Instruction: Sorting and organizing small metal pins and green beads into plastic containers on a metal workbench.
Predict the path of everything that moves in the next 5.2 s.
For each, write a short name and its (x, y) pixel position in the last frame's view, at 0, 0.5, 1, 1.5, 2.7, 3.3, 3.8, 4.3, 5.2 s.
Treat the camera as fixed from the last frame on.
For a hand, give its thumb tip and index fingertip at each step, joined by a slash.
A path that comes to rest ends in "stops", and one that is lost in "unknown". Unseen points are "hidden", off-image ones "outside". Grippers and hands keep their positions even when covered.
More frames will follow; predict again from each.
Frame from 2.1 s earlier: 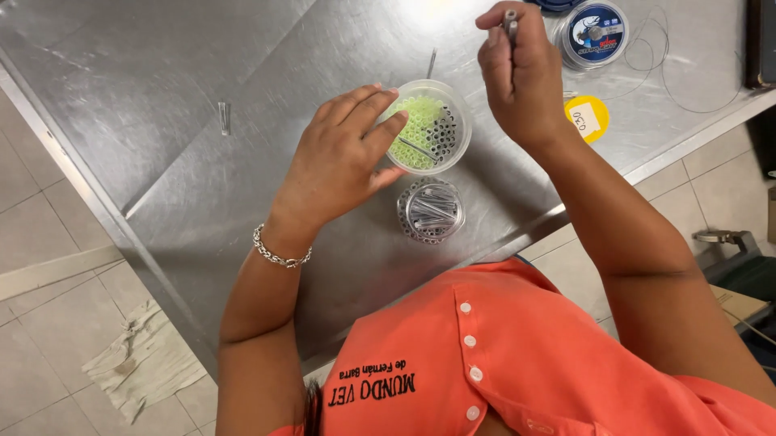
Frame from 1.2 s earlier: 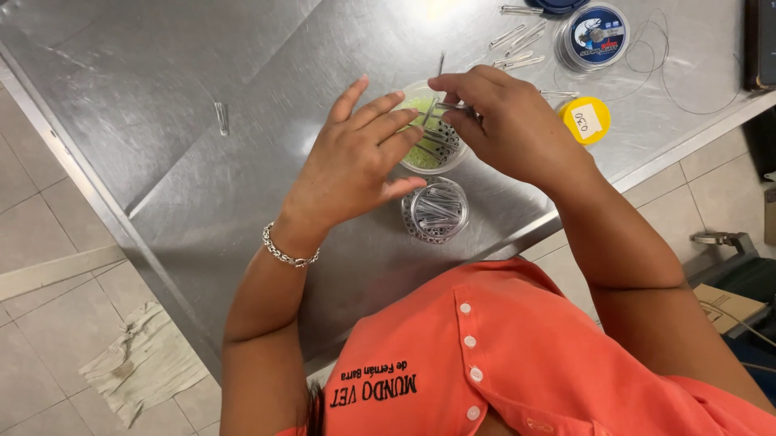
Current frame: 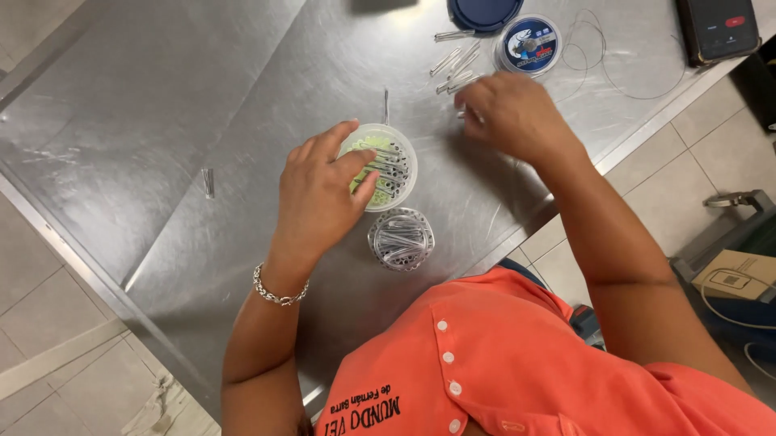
large bunch of metal pins: (456, 64) (442, 62) (430, 61) hidden (399, 138) (416, 114) (412, 133) (409, 149) (394, 147)
left hand: (375, 174)/(371, 154) (386, 179)/(368, 144) (384, 182)/(366, 140) (382, 187)/(363, 140) (378, 220)/(347, 141) (345, 165)/(349, 152) (239, 171)/(201, 142) (324, 185)/(347, 166) (341, 174)/(330, 165)
right hand: (467, 113)/(468, 102) (416, 88)/(435, 42) (429, 66)/(446, 64) (446, 70)/(446, 58) (394, 63)/(384, 68) (410, 122)/(402, 119) (342, 149)/(329, 144) (395, 156)/(393, 140) (397, 157)/(381, 134)

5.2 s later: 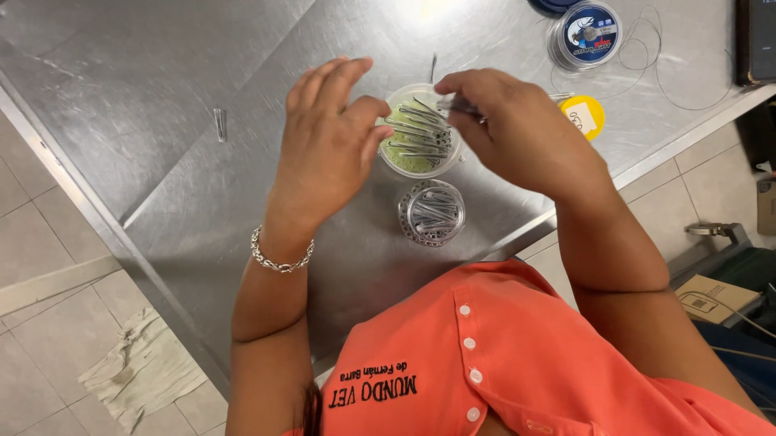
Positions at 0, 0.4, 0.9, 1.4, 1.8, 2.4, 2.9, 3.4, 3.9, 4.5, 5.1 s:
large bunch of metal pins: (456, 107) (418, 125) hidden hidden hidden hidden hidden hidden hidden hidden hidden
few metal pins: (520, 88) (520, 88) (520, 88) (514, 88) (492, 103) (478, 98) (428, 63) (539, 89) (547, 91) (483, 94) (426, 125)
left hand: (390, 129)/(382, 117) (371, 126)/(366, 122) (421, 133)/(427, 119) (422, 124)/(415, 97) (320, 102)/(287, 66) (213, 131)/(199, 131) (314, 81)/(292, 60) outside outside (418, 154)/(417, 137) (424, 168)/(409, 131)
right hand: (456, 118)/(443, 91) (469, 96)/(464, 81) (466, 133)/(475, 127) (536, 99)/(539, 99) (520, 102)/(521, 100) (503, 108)/(508, 102) (430, 68)/(448, 65) (535, 111)/(540, 97) (561, 103)/(565, 103) (472, 105)/(480, 83) (429, 125)/(423, 110)

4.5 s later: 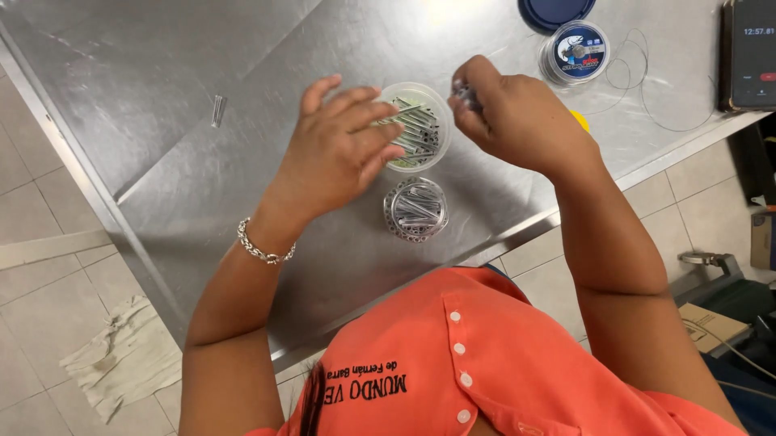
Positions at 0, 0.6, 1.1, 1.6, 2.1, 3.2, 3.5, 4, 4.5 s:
yellow lid with white label: (580, 122) (580, 122) (580, 122) (580, 122) (580, 122) (546, 155) (429, 211) (467, 206) (515, 242)
clear jar of metal pins: (415, 208) (415, 208) (415, 208) (415, 208) (415, 208) (415, 208) (415, 208) (427, 219) (444, 241)
few metal pins: (464, 94) (409, 119) (417, 117) (415, 121) (418, 120) hidden hidden hidden hidden
left hand: (402, 148)/(402, 132) (408, 163)/(395, 125) (425, 168)/(407, 118) (424, 161)/(412, 147) (415, 149)/(412, 145) (425, 209)/(417, 126) (408, 262)/(382, 176) (432, 286)/(370, 175) (403, 243)/(483, 233)
right hand: (457, 106)/(466, 87) (415, 122)/(411, 108) (424, 111)/(399, 87) (428, 130)/(424, 111) (434, 129)/(426, 123) (531, 179)/(548, 129) (423, 243)/(412, 195) (433, 242)/(435, 176) (514, 308)/(466, 244)

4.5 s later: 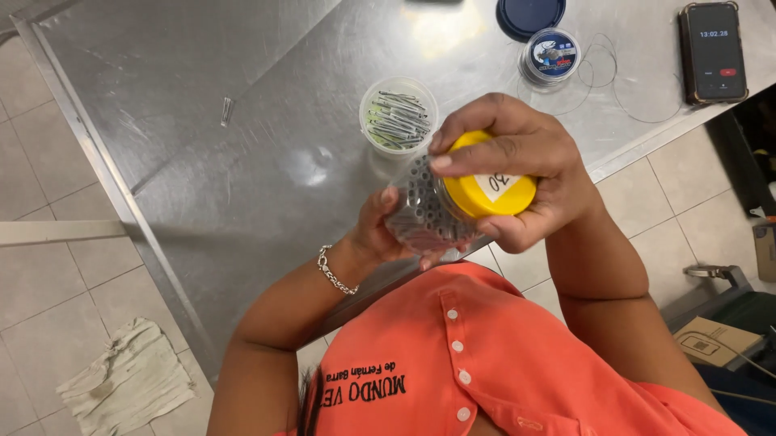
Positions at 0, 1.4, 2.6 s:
yellow lid with white label: (490, 177) (515, 118) (499, 112)
clear jar of metal pins: (434, 206) (446, 157) (478, 130)
left hand: (395, 195)/(468, 190) (464, 170)/(429, 163) (439, 166)/(353, 76)
right hand: (488, 221)/(445, 169) (513, 154)/(515, 84) (471, 114)/(481, 94)

